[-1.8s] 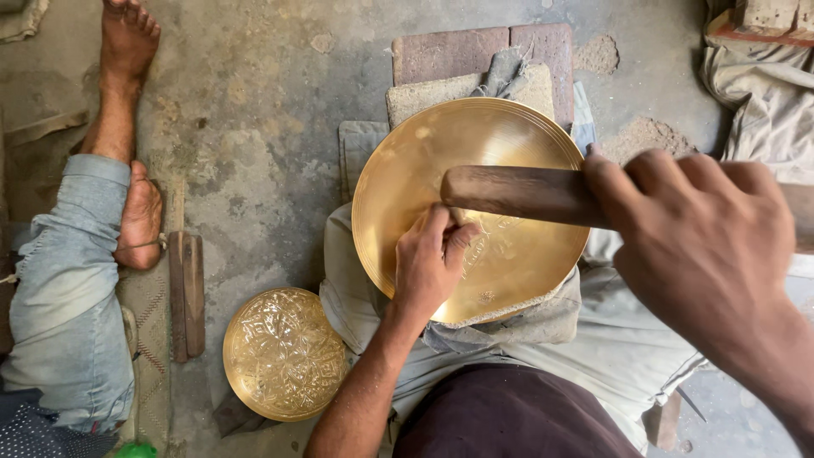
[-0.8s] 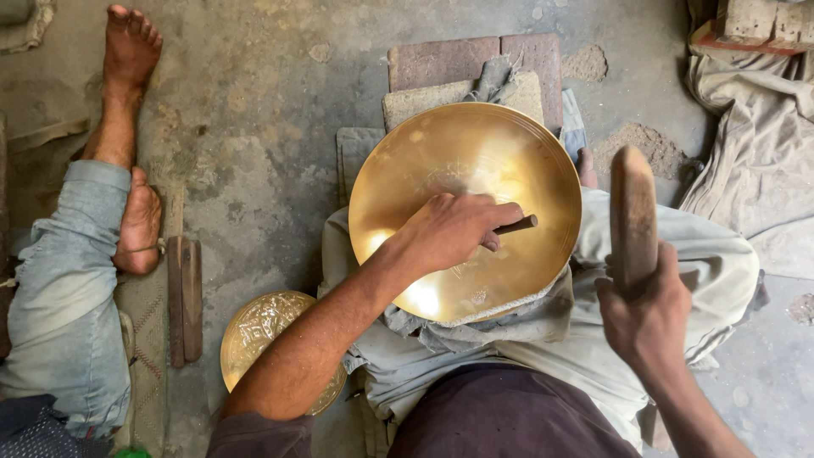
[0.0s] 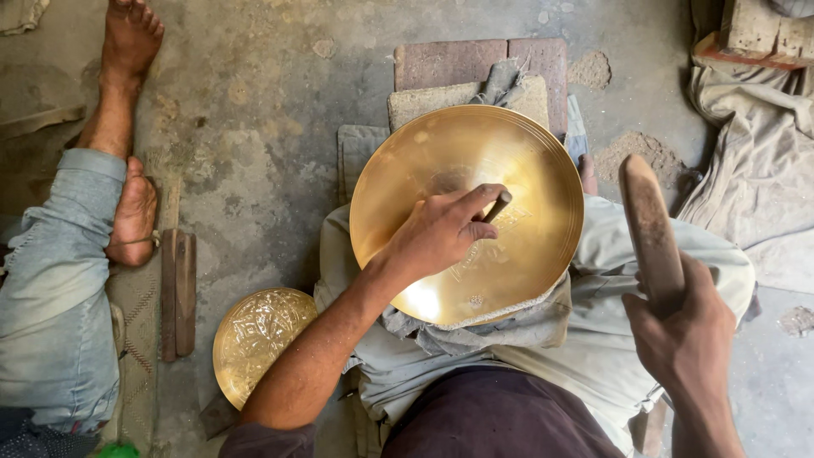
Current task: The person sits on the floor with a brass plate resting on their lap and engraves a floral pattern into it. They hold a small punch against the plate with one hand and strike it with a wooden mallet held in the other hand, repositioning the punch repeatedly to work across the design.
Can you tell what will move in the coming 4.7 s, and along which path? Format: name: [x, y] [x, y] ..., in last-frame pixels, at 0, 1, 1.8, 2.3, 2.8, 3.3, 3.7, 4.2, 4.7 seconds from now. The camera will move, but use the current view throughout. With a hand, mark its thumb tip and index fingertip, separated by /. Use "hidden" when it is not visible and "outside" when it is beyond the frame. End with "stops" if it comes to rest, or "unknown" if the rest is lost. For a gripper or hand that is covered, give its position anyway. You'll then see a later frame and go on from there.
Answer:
wooden mallet: [659, 261] [643, 254] [636, 253] [634, 259] [640, 263] [655, 234] [626, 262] [637, 261] [637, 266]
left hand: [497, 231]/[501, 191] [499, 236]/[508, 203] [501, 238]/[506, 204] [500, 239]/[507, 204] [497, 237]/[503, 206] stops
right hand: [631, 295]/[667, 257] [639, 267]/[646, 231] [630, 260]/[641, 223] [634, 263]/[639, 229] [641, 274]/[640, 242] [615, 271]/[643, 235] [625, 264]/[631, 234] [627, 266]/[650, 227] [626, 278]/[632, 243]

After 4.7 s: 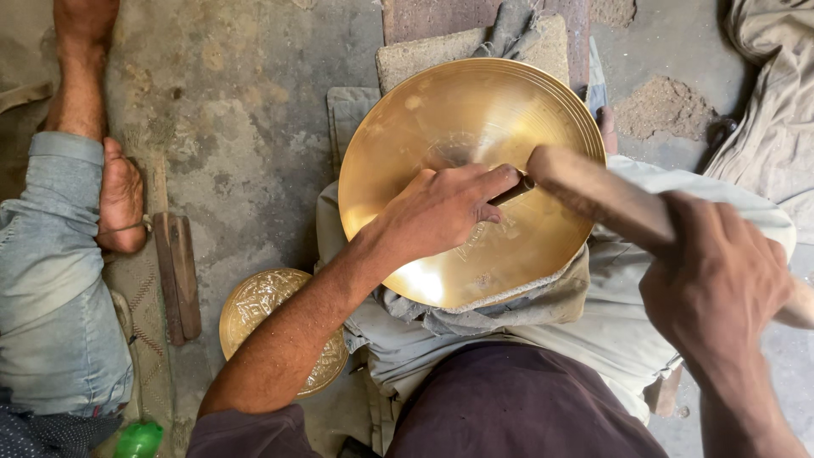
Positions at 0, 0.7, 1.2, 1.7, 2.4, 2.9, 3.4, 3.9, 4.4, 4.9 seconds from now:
small metal punch: [510, 192] [509, 192] [308, 140] [336, 201] [356, 230] [357, 273] [454, 188] [467, 186] [332, 186] [345, 273]
wooden mallet: [674, 233] [668, 246] [725, 306] [721, 314] [719, 318] [710, 309] [716, 297] [662, 115] [733, 250] [725, 265]
left hand: [503, 214]/[514, 177] [501, 210]/[513, 177] [330, 157]/[310, 126] [360, 204]/[344, 193] [381, 234]/[366, 231] [386, 275]/[370, 263] [478, 194]/[457, 176] [492, 191]/[476, 185] [351, 199]/[334, 190] [379, 270]/[359, 262]
right hand: [660, 246]/[669, 207] [663, 271]/[677, 229] [684, 293]/[692, 299] [677, 307]/[690, 300] [676, 312]/[684, 304] [676, 300]/[683, 303] [674, 301]/[703, 291] [668, 146]/[698, 75] [695, 281]/[728, 264] [682, 291]/[711, 271]

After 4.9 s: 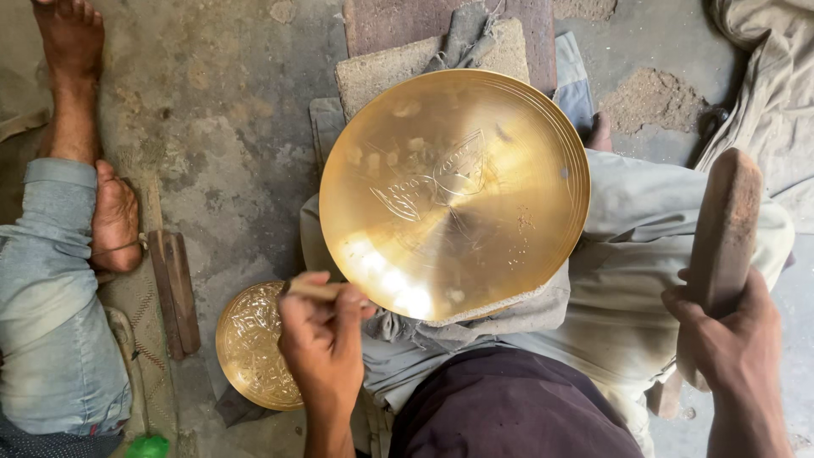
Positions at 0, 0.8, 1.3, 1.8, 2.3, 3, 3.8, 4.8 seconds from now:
small metal punch: [322, 293] [452, 152] [463, 154] [476, 159] [489, 164] [509, 173] [516, 195] [519, 214]
wooden mallet: [719, 267] [674, 94] [618, 96] [641, 113] [655, 135] [656, 168] [711, 218] [630, 290]
left hand: [355, 288]/[336, 280] [475, 162]/[457, 145] [485, 169]/[467, 152] [494, 175]/[479, 146] [500, 186]/[491, 150] [512, 200]/[510, 160] [506, 210]/[524, 176] [504, 234]/[533, 201]
right hand: [674, 295]/[705, 273] [648, 155]/[697, 69] [677, 112]/[645, 57] [694, 137]/[661, 77] [683, 159]/[669, 97] [691, 192]/[691, 122] [658, 264]/[714, 221] [623, 315]/[661, 268]

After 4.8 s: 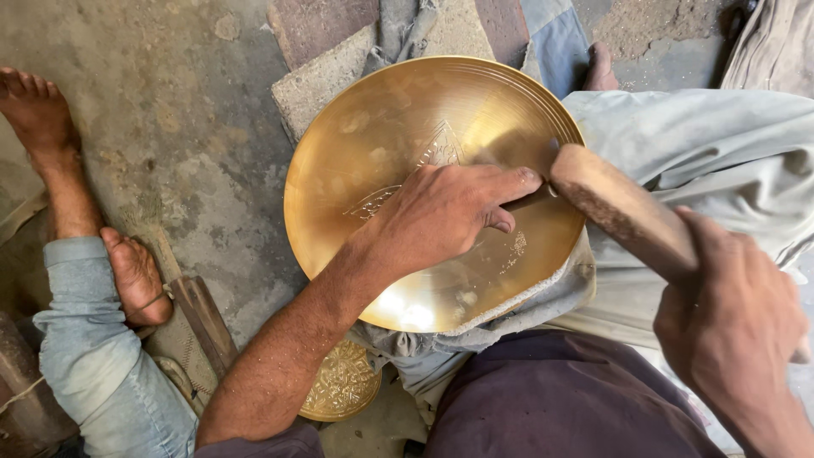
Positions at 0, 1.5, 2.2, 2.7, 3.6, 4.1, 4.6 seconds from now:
small metal punch: [524, 193] [524, 136] [519, 128] [512, 134] [494, 144] [489, 148] [475, 151]
wooden mallet: [674, 248] [696, 178] [742, 88] [734, 92] [695, 95] [682, 102] [666, 89]
left hand: [513, 219]/[537, 176] [518, 160]/[532, 109] [512, 158]/[520, 104] [507, 162]/[516, 107] [493, 170]/[497, 126] [489, 171]/[487, 129] [473, 175]/[469, 134]
right hand: [670, 277]/[708, 217] [686, 203]/[737, 137] [677, 171]/[740, 96] [669, 155]/[722, 92] [668, 131]/[710, 64] [692, 111]/[700, 53] [693, 100]/[683, 56]

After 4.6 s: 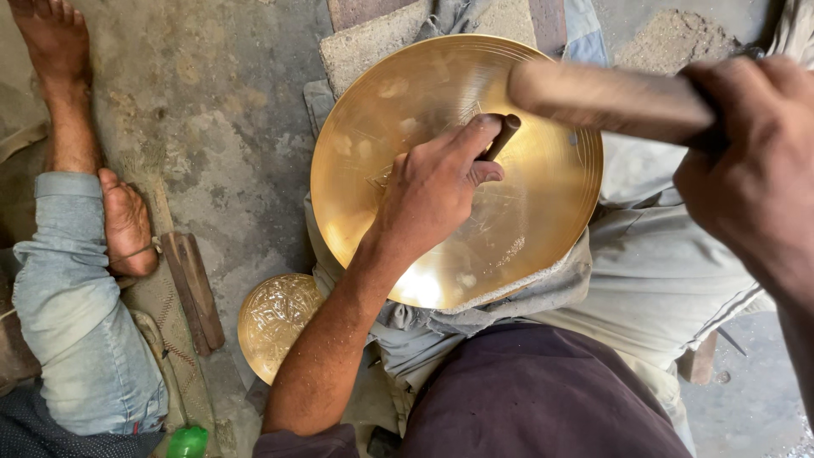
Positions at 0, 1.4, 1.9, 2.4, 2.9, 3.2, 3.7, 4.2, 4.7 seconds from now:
large brass plate: [457, 172] [457, 172] [457, 172] [450, 167] [474, 163] stops
small metal punch: [499, 140] [461, 168] [316, 284] [310, 205] [318, 176] [411, 178] [472, 157] [472, 153] [478, 164]
wooden mallet: [680, 109] [697, 81] [773, 207] [773, 263] [763, 261] [760, 252] [786, 123] [630, 87] [685, 84]
left hand: [493, 163]/[497, 123] [480, 182]/[461, 153] [338, 274]/[319, 264] [326, 211]/[302, 190] [338, 174]/[306, 149] [439, 179]/[413, 160] [494, 169]/[473, 142] [500, 172]/[476, 156] [504, 179]/[480, 158]
right hand: [702, 123]/[700, 81] [687, 122]/[673, 68] [716, 234]/[753, 221] [722, 264]/[729, 269] [713, 260]/[717, 266] [710, 253]/[723, 259] [714, 188]/[793, 128] [691, 110]/[664, 26] [712, 127]/[699, 36]

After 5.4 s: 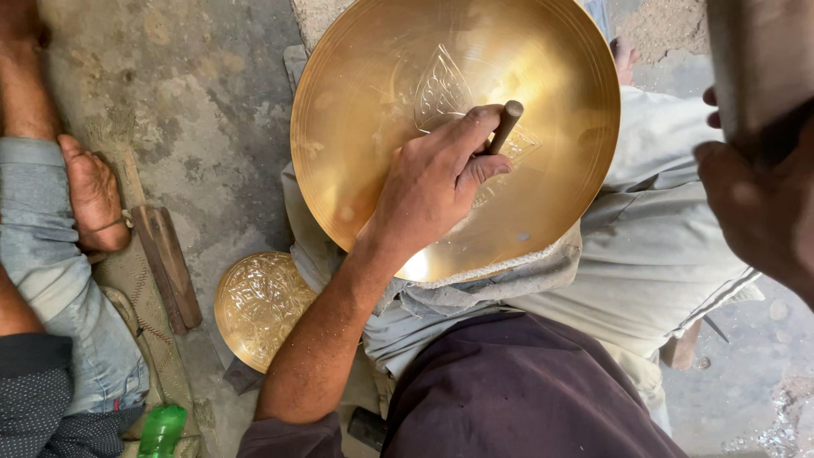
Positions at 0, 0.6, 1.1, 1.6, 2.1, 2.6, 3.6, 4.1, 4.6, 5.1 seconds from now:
small metal punch: [502, 131] [521, 148] [526, 157] [519, 163] [514, 167] [510, 176] [387, 151] [427, 121] [439, 125] [428, 134]
wooden mallet: [763, 83] [716, 127] [745, 152] [742, 166] [735, 183] [725, 188] [712, 205] [751, 167] [642, 107] [670, 92]
left hand: [513, 163]/[503, 117] [520, 182]/[523, 134] [518, 188]/[525, 141] [509, 195]/[519, 147] [505, 200]/[511, 150] [501, 208]/[507, 159] [422, 168]/[407, 146] [440, 145]/[418, 100] [446, 151]/[436, 110] [440, 148]/[422, 117]
right hand: [755, 125]/[714, 68] [724, 180]/[708, 141] [703, 199]/[715, 155] [689, 216]/[727, 169] [686, 212]/[698, 178] [678, 217]/[687, 183] [693, 256]/[729, 207] [682, 239]/[740, 197] [655, 133]/[667, 47] [666, 97]/[646, 30]

